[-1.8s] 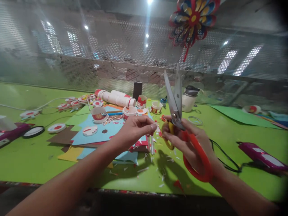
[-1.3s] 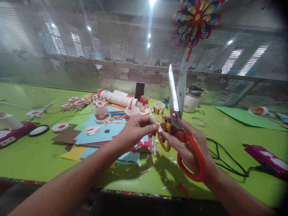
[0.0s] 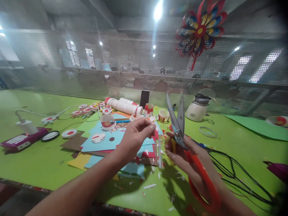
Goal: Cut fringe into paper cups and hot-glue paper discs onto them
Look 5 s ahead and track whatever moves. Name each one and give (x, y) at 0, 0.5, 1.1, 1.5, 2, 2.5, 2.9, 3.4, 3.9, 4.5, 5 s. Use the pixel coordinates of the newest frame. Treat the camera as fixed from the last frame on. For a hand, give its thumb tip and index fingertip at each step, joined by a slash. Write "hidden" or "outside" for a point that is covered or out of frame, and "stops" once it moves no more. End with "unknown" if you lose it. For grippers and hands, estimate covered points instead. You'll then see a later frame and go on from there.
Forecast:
scissors with red and yellow handles: (180, 140) (168, 149) (168, 149) (167, 149) (167, 149) (167, 147) (167, 143) (167, 144) (170, 150) (167, 148) (165, 146)
small white paper cutout: (153, 122) (151, 120) (150, 120) (149, 120) (149, 120) (150, 121) (152, 123) (154, 128) (130, 139) hidden hidden
left hand: (156, 125)/(154, 132) (151, 120)/(151, 125) (151, 121)/(150, 126) (150, 121)/(150, 125) (150, 121)/(151, 125) (149, 121)/(150, 125) (153, 123)/(152, 130) (155, 129)/(154, 134) (133, 141)/(129, 144) (118, 139)/(118, 141) (112, 146)/(109, 145)
right hand: (169, 150)/(167, 140) (169, 160)/(157, 149) (165, 159)/(158, 149) (165, 158)/(157, 148) (166, 157)/(158, 152) (165, 153)/(158, 152) (165, 146)/(164, 158) (162, 148)/(167, 160) (161, 149)/(168, 159) (159, 153)/(167, 161) (158, 152)/(163, 158)

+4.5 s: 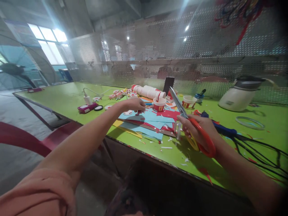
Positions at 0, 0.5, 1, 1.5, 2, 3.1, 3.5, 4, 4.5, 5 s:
scissors with red and yellow handles: (186, 117) (184, 116) (184, 118) (184, 117) (183, 118) (180, 123) (179, 122) (178, 122) (196, 112) (201, 107)
small red and white paper cutout: (126, 112) (126, 112) (126, 112) (126, 112) (126, 112) hidden hidden (126, 97) (174, 101) (188, 110)
left hand: (143, 112)/(142, 113) (138, 116)/(136, 116) (142, 119)/(140, 118) (143, 119)/(142, 120) (125, 106)/(127, 106) unknown
right hand: (178, 119)/(185, 129) (177, 118)/(181, 127) (177, 120)/(181, 128) (177, 121)/(180, 128) (176, 121)/(177, 124) (174, 124)/(172, 122) (174, 124)/(172, 123) (172, 122)/(173, 123) (188, 114)/(186, 112) (190, 112)/(188, 107)

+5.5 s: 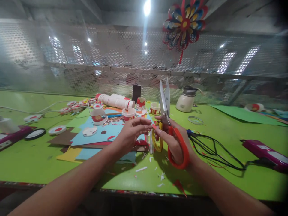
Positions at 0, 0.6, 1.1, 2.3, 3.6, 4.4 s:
scissors with red and yellow handles: (166, 121) (162, 125) (152, 128) (160, 127) (158, 124) (164, 121)
small red and white paper cutout: (153, 126) (149, 123) (136, 109) (145, 100) (143, 101) (156, 118)
left hand: (151, 128)/(152, 124) (149, 123)/(149, 123) (134, 108)/(134, 109) (145, 99)/(144, 101) (142, 101)/(141, 104) (156, 114)/(153, 116)
right hand: (156, 129)/(156, 119) (153, 133)/(152, 123) (149, 131)/(146, 135) (157, 128)/(150, 130) (155, 126)/(150, 131) (156, 127)/(153, 124)

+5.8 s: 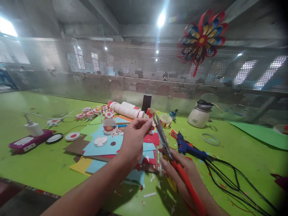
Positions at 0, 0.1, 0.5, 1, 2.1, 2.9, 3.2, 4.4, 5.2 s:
scissors with red and yellow handles: (167, 152) (168, 153) (168, 152) (168, 152) (168, 152) (169, 152) (169, 150) (190, 147) (194, 143)
small red and white paper cutout: (153, 124) (154, 124) (155, 125) (156, 126) (156, 127) (156, 127) (156, 126) (176, 147) (178, 145)
left hand: (153, 121)/(152, 122) (154, 121)/(152, 122) (155, 123)/(153, 125) (156, 125)/(154, 126) (156, 125)/(155, 127) (156, 125)/(155, 127) (155, 125)/(154, 127) (176, 147)/(178, 148) (180, 150)/(177, 146)
right hand: (161, 159)/(158, 154) (161, 159)/(159, 154) (161, 158)/(159, 154) (164, 157)/(158, 154) (163, 157)/(159, 156) (164, 156)/(158, 155) (165, 154)/(159, 155) (176, 153)/(176, 144) (180, 149)/(180, 139)

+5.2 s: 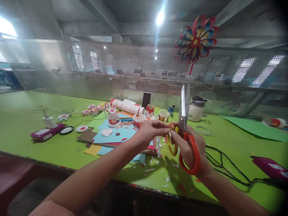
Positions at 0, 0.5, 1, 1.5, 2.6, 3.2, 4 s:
scissors with red and yellow handles: (183, 126) (173, 124) (163, 142) (166, 145) stops
small red and white paper cutout: (171, 128) (155, 118) (142, 111) (144, 113) stops
left hand: (172, 131)/(170, 129) (155, 116)/(155, 118) (143, 109)/(142, 112) (144, 111)/(144, 113) stops
right hand: (172, 131)/(172, 125) (166, 127)/(165, 126) (161, 148)/(156, 143) (162, 150)/(159, 143) stops

